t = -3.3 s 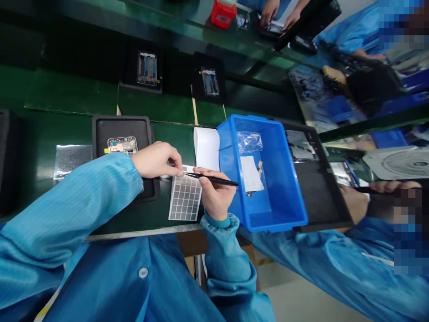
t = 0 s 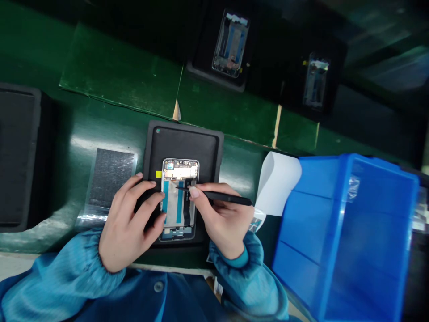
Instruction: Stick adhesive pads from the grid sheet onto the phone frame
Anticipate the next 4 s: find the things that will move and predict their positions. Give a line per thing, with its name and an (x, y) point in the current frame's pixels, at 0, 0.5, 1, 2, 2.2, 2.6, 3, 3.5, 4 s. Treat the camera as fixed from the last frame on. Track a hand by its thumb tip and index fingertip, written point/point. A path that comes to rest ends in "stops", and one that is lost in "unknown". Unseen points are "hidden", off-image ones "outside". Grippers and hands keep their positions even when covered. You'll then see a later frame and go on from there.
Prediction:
black tweezers: (217, 196) (216, 195) (216, 195) (215, 196) (215, 196) (220, 198) (223, 218) (226, 221) (233, 225)
left hand: (158, 209)/(162, 196) (158, 209)/(161, 196) (158, 210)/(162, 196) (159, 211)/(163, 193) (165, 212)/(172, 188) (169, 214)/(175, 188) (168, 210)/(176, 185) (164, 214)/(170, 188) (164, 213)/(171, 186)
right hand: (192, 189)/(195, 187) (191, 190)/(195, 187) (192, 189)/(195, 186) (192, 188)/(195, 186) (191, 188)/(195, 186) (197, 189)/(201, 186) (203, 208)/(206, 205) (206, 211)/(207, 205) (215, 217)/(216, 210)

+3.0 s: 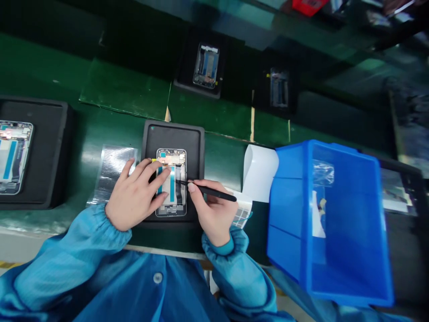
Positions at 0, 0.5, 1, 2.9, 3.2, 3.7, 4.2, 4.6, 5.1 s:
black tweezers: (206, 190) (209, 192) (216, 196) (294, 243) (282, 225) (254, 206) stops
grid sheet of adhesive pads: (241, 210) (241, 210) (241, 210) (241, 210) (226, 222) (220, 219) stops
right hand: (191, 184)/(193, 181) (193, 185)/(194, 182) (200, 189)/(202, 186) (281, 230)/(279, 224) (266, 216)/(267, 210) (243, 201)/(243, 195) (242, 200)/(242, 194) stops

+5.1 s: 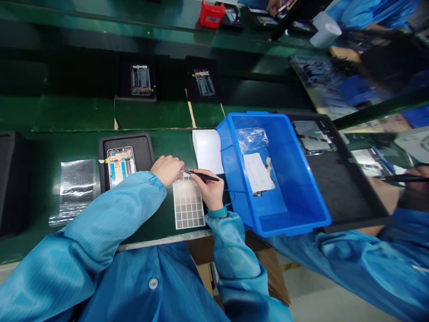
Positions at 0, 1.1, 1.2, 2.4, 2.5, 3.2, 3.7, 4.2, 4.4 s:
black tweezers: (203, 176) (201, 175) (201, 175) (175, 184) (170, 184) (158, 179) (139, 158) stops
grid sheet of adhesive pads: (188, 201) (188, 201) (188, 201) (181, 177) stops
small gray adhesive pad: hidden (185, 172) (185, 172) (141, 184) (137, 185) (130, 180) (116, 163) stops
left hand: (179, 175)/(180, 172) (179, 175)/(180, 172) (178, 175)/(180, 172) (142, 182)/(140, 184) (136, 182)/(135, 186) (103, 173)/(107, 171) (116, 183)/(114, 170) stops
right hand: (191, 174)/(193, 171) (190, 174)/(192, 171) (190, 174)/(192, 171) (162, 185)/(164, 179) (156, 185)/(159, 180) (144, 176)/(149, 174) (124, 159)/(130, 160) stops

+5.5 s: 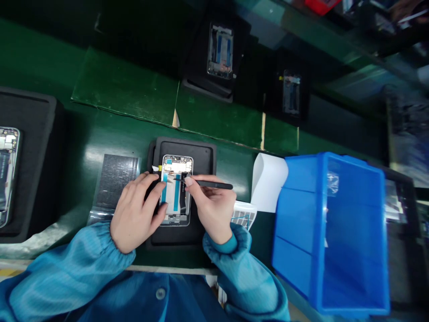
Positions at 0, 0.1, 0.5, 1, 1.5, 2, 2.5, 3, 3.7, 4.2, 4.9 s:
black tweezers: (206, 183) (206, 183) (206, 184) (205, 184) (205, 184) (205, 183) (204, 184) (212, 186) (218, 210) (237, 225) (227, 224)
black tray with phone frame: (179, 191) (179, 191) (179, 191) (179, 191) (179, 191) (179, 191) (179, 191) (179, 191) (179, 191) (181, 199) (176, 195)
left hand: (162, 201)/(165, 184) (162, 201)/(165, 184) (162, 201)/(165, 184) (162, 201)/(165, 184) (162, 201)/(165, 184) (162, 202)/(165, 185) (166, 201)/(168, 179) (168, 200)/(169, 177) (163, 207)/(170, 183) (151, 208)/(143, 184) (150, 206)/(146, 182)
right hand: (187, 177)/(190, 177) (187, 177)/(190, 177) (187, 178)/(190, 177) (186, 178)/(189, 177) (187, 178)/(189, 177) (187, 178)/(189, 177) (186, 178)/(188, 177) (194, 180)/(196, 179) (202, 206)/(202, 200) (221, 218)/(218, 209) (213, 217)/(211, 207)

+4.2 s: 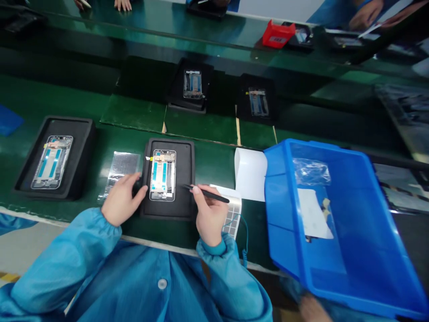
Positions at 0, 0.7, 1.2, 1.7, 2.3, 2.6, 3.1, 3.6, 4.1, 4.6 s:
black tweezers: (207, 193) (198, 190) (232, 204) (259, 224) (243, 195) (232, 191) (232, 191) (232, 191) (240, 192) (223, 198)
grid sheet of adhesive pads: (231, 213) (231, 213) (231, 213) (231, 213) (215, 216) (214, 217) (215, 217) (216, 216) (216, 215) (211, 189)
black tray with phone frame: (166, 177) (165, 173) (36, 138) (65, 149) stops
small gray adhesive pad: hidden hidden hidden hidden hidden hidden hidden (211, 184) (213, 185) (191, 193)
left hand: (145, 183)/(141, 170) (145, 182)/(143, 168) (4, 148)/outside (83, 169)/(81, 152) (211, 190)/(211, 179) (207, 190)/(206, 183) (205, 188)/(204, 185) (205, 188)/(204, 186) (204, 186)/(206, 186) (190, 189)/(189, 193)
right hand: (193, 186)/(195, 184) (185, 183)/(188, 181) (220, 196)/(222, 194) (244, 215)/(248, 213) (230, 192)/(232, 189) (222, 189)/(224, 185) (221, 188)/(224, 185) (222, 188)/(223, 185) (230, 190)/(232, 188) (211, 197)/(212, 192)

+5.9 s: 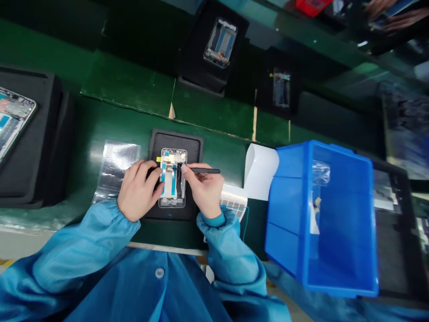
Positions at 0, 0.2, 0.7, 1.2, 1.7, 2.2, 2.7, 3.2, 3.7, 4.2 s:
black tweezers: (198, 170) (196, 170) (196, 169) (196, 170) (195, 170) (195, 169) (201, 170) (203, 187) (203, 189) (210, 199)
left hand: (161, 180)/(162, 170) (161, 180)/(162, 167) (161, 180)/(162, 167) (161, 181)/(163, 167) (162, 180)/(163, 167) (161, 181)/(163, 167) (163, 181)/(169, 166) (163, 185)/(172, 172) (162, 191)/(168, 173) (146, 195)/(141, 188)
right hand: (183, 167)/(185, 167) (182, 166)/(184, 166) (181, 166)/(183, 165) (181, 167)/(183, 166) (181, 166)/(183, 166) (181, 166)/(183, 166) (187, 166)/(189, 165) (190, 182)/(192, 179) (191, 183)/(192, 179) (203, 195)/(201, 189)

